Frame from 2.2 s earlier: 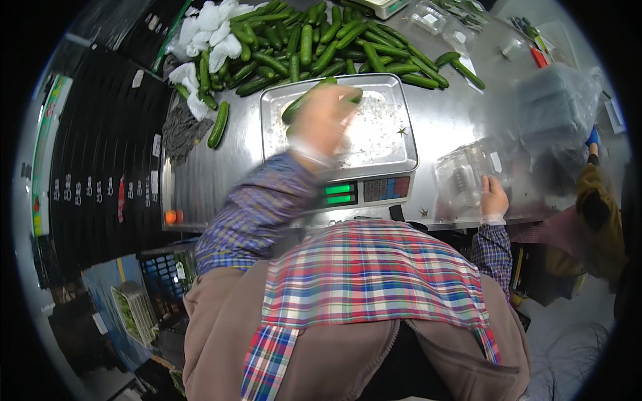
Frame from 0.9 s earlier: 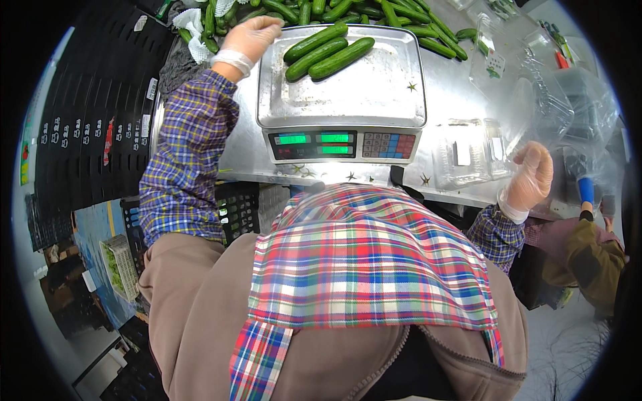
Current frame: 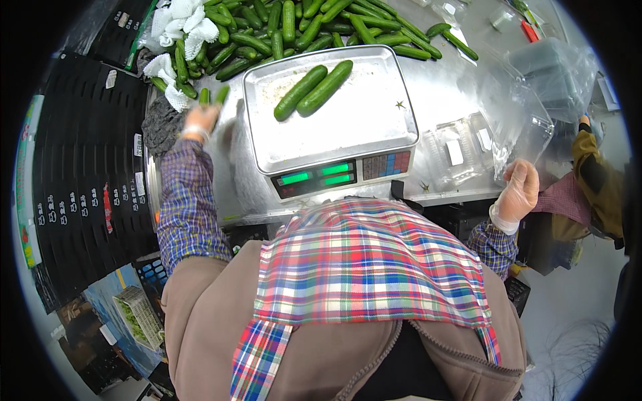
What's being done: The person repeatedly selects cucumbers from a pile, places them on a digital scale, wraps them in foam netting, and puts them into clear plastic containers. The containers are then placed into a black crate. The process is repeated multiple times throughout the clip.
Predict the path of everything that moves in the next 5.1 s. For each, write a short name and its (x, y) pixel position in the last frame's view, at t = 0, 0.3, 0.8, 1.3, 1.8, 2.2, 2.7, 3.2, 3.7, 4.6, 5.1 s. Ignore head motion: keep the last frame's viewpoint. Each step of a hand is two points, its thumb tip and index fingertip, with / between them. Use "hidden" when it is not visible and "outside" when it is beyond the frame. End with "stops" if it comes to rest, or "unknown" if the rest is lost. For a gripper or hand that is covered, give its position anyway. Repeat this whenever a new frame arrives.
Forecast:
dark green cucumber: (218, 103) (226, 132) stops
green cucumber: (300, 92) (300, 92) (300, 92) (300, 92) (300, 92) (300, 92) (309, 78) (284, 100) (285, 117) stops
green cucumber: (325, 87) (325, 87) (325, 87) (325, 87) (325, 87) (325, 87) (331, 78) (305, 97) (308, 103) stops
green cucumber: hidden hidden hidden (278, 75) (287, 82) (287, 82) (296, 68) (267, 98) (265, 123) stops
clear plastic clamshell container: (518, 120) (512, 119) (520, 118) (506, 112) (526, 134) (514, 131) (480, 99) (355, 93) (354, 99) stops
white foam net sleeve: hidden hidden hidden hidden hidden hidden hidden hidden (178, 93) (326, 93) (368, 153)
left hand: (221, 105)/(212, 109) (227, 114)/(212, 115) (290, 46)/(271, 48) (291, 63)/(283, 60) (222, 53)/(220, 54) (243, 68)/(237, 68) (326, 88)/(290, 52) (303, 101)/(263, 85) (192, 95)/(190, 100) (333, 103)/(324, 51) (359, 160)/(349, 117)
right hand: (518, 162)/(515, 161) (511, 157)/(507, 157) (512, 165)/(509, 166) (503, 154)/(501, 152) (522, 165)/(522, 158) (509, 164)/(508, 159) (477, 136)/(479, 135) (373, 133)/(372, 132) (386, 146)/(386, 129) (350, 97)/(350, 63) (370, 147)/(372, 110)

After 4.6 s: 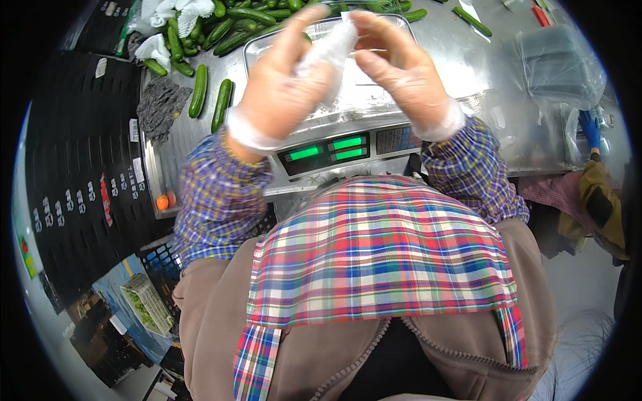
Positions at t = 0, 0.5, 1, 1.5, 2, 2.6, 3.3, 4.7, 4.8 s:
green cucumber: (283, 86) (283, 86) (283, 86) (283, 86) (283, 86) (283, 86) (276, 81) (351, 75) (349, 75)
green cucumber: (308, 69) (308, 69) (308, 69) (308, 69) (308, 69) (308, 69) (298, 72) (384, 82) (380, 82)
green cucumber: (262, 94) (262, 94) (262, 94) (262, 94) (262, 94) (262, 94) (255, 85) (350, 63) (343, 66)
white foam net sleeve: (327, 55) (499, 224) (519, 274) (472, 280) (430, 255) (414, 95) (458, 117) stops
left hand: (335, 66)/(322, 13) (366, 130)/(353, 84) (370, 139)/(368, 118) (367, 193)/(362, 181) (280, 223)/(319, 250) (329, 68)/(319, 56) (290, 113)/(253, 82) (326, 69)/(313, 37) (310, 76)/(304, 59)
right hand: (353, 60)/(352, 25) (378, 113)/(379, 73) (381, 127)/(367, 87) (397, 152)/(370, 153) (531, 182)/(504, 207) (388, 52)/(385, 49) (403, 82)/(394, 80) (397, 81)/(403, 49) (398, 79)/(399, 51)

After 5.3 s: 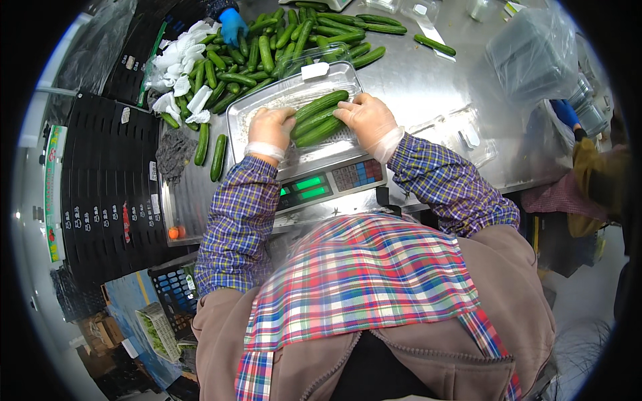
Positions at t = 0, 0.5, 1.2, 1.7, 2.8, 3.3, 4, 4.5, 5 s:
green cucumber: (316, 120) (333, 111) (328, 114) (324, 115) (324, 115) (326, 113) (251, 159) (224, 291) (248, 267)
green cucumber: (321, 131) (342, 116) (347, 113) (327, 128) (327, 128) (329, 126) (253, 184) (229, 292) (255, 264)
green cucumber: (319, 105) (328, 100) (334, 96) (321, 103) (321, 103) (324, 103) (243, 141) (239, 232) (241, 270)
clear plastic clamshell container: (322, 112) (327, 110) (326, 105) (322, 112) (324, 107) (329, 117) (247, 163) (225, 290) (247, 268)
left hand: (294, 120)/(293, 112) (334, 126)/(324, 110) (341, 130)/(332, 114) (270, 92)/(271, 96) (242, 67)/(262, 67) (291, 141)/(289, 135) (228, 188)/(231, 167) (221, 307)/(231, 301) (258, 279)/(266, 287)
right hand: (352, 119)/(340, 113) (351, 120)/(350, 87) (361, 115)/(360, 90) (358, 111)/(360, 94) (374, 105)/(373, 105) (370, 125)/(373, 119) (308, 166)/(307, 153) (265, 207)/(255, 201) (292, 180)/(282, 178)

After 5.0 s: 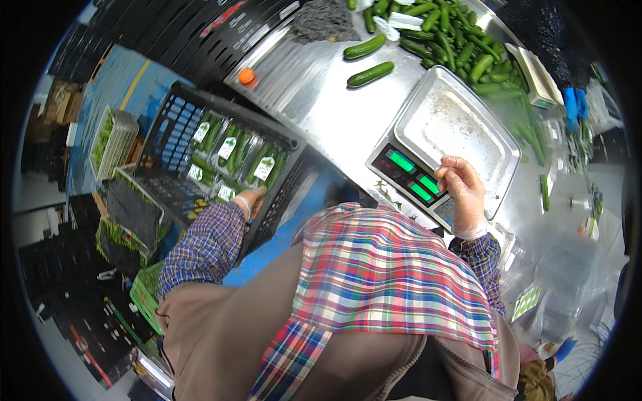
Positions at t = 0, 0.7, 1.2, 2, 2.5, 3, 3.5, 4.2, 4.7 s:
green cucumber: hidden hidden hidden (443, 53) (478, 118) (474, 115) stops
green cucumber: hidden hidden hidden (440, 55) (476, 120) (480, 133) stops
green cucumber: hidden hidden hidden hidden hidden hidden (468, 101) (433, 107) (433, 107)
clear plastic clamshell container: (502, 254) (502, 254) (502, 254) (502, 254) (502, 254) (502, 254) (500, 249) (492, 242) (497, 241)
white foam net sleeve: (404, 21) (404, 21) (403, 29) (415, 38) (424, 45) stops
left hand: (262, 186)/(262, 200) (367, 76)/(363, 62) (387, 29)/(398, 21) (425, 56)/(438, 47) (453, 124)/(463, 112) (439, 82)/(445, 77) (459, 101)/(471, 96) (455, 75)/(455, 74) (468, 94)/(469, 92)
right hand: (447, 174)/(441, 163) (476, 191)/(472, 181) (481, 204)/(480, 196) (495, 213)/(493, 204) (489, 200)/(488, 190) (490, 212)/(489, 203) (484, 246)/(492, 246) (487, 237)/(487, 238) (489, 241)/(489, 242)

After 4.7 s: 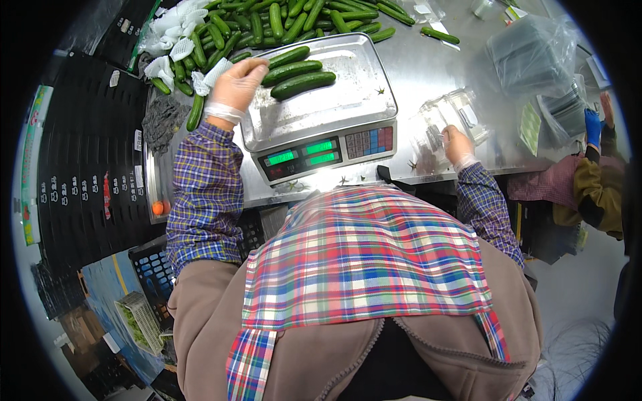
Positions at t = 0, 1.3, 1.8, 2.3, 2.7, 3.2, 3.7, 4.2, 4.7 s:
green cucumber: (292, 72) (264, 90) (266, 103) stops
green cucumber: (303, 83) (275, 87) (283, 91) stops
clear plastic clamshell container: (451, 125) (339, 92) (330, 93) (337, 87) stops
white foam net sleeve: (217, 72) (217, 72) (222, 78) (231, 46) (336, 149) (365, 127) (372, 133) (370, 147) (363, 203)
left hand: (265, 68)/(268, 63) (291, 94)/(254, 84) (204, 90)/(199, 85) (230, 33)/(225, 25) (326, 97)/(329, 102) (319, 94)/(331, 95) (359, 124)/(361, 112) (345, 114)/(350, 121) (350, 220)/(346, 212)
right hand: (443, 134)/(445, 134) (371, 123)/(363, 119) (349, 137)/(340, 113) (373, 100)/(363, 76) (340, 110)/(337, 98) (356, 114)/(366, 104) (382, 96)/(383, 86) (381, 110)/(354, 128) (358, 201)/(352, 197)

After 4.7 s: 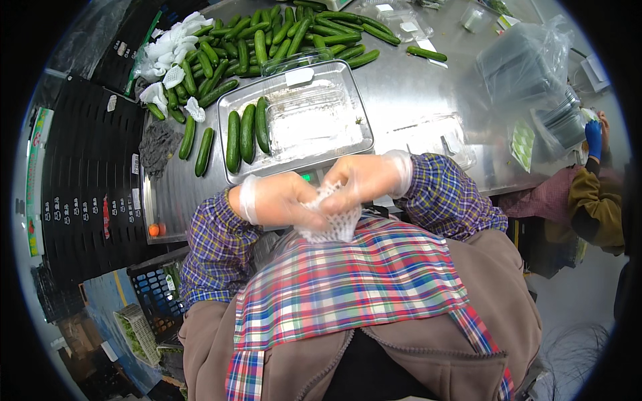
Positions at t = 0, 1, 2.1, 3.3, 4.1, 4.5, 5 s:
green cucumber: (248, 133) (248, 133) (254, 115) (254, 101) (324, 120) stops
green cucumber: (262, 125) (262, 125) (265, 116) (253, 85) (336, 125) (322, 137) (320, 139)
green cucumber: (233, 141) (233, 141) (240, 117) hidden (314, 105) stops
white foam net sleeve: (330, 216) (311, 124) (315, 122) (307, 129) (344, 129) stops
left hand: (319, 230)/(317, 224) (285, 121)/(269, 94) (274, 134)/(243, 108) (269, 103)/(253, 77) (299, 117)/(295, 92) (284, 124)/(286, 112) (287, 123)/(287, 113)
right hand: (323, 214)/(321, 211) (342, 108)/(337, 105) (345, 113)/(354, 84) (320, 132)/(313, 126) (357, 119)/(357, 103) (345, 130)/(347, 120) (343, 130)/(344, 122)

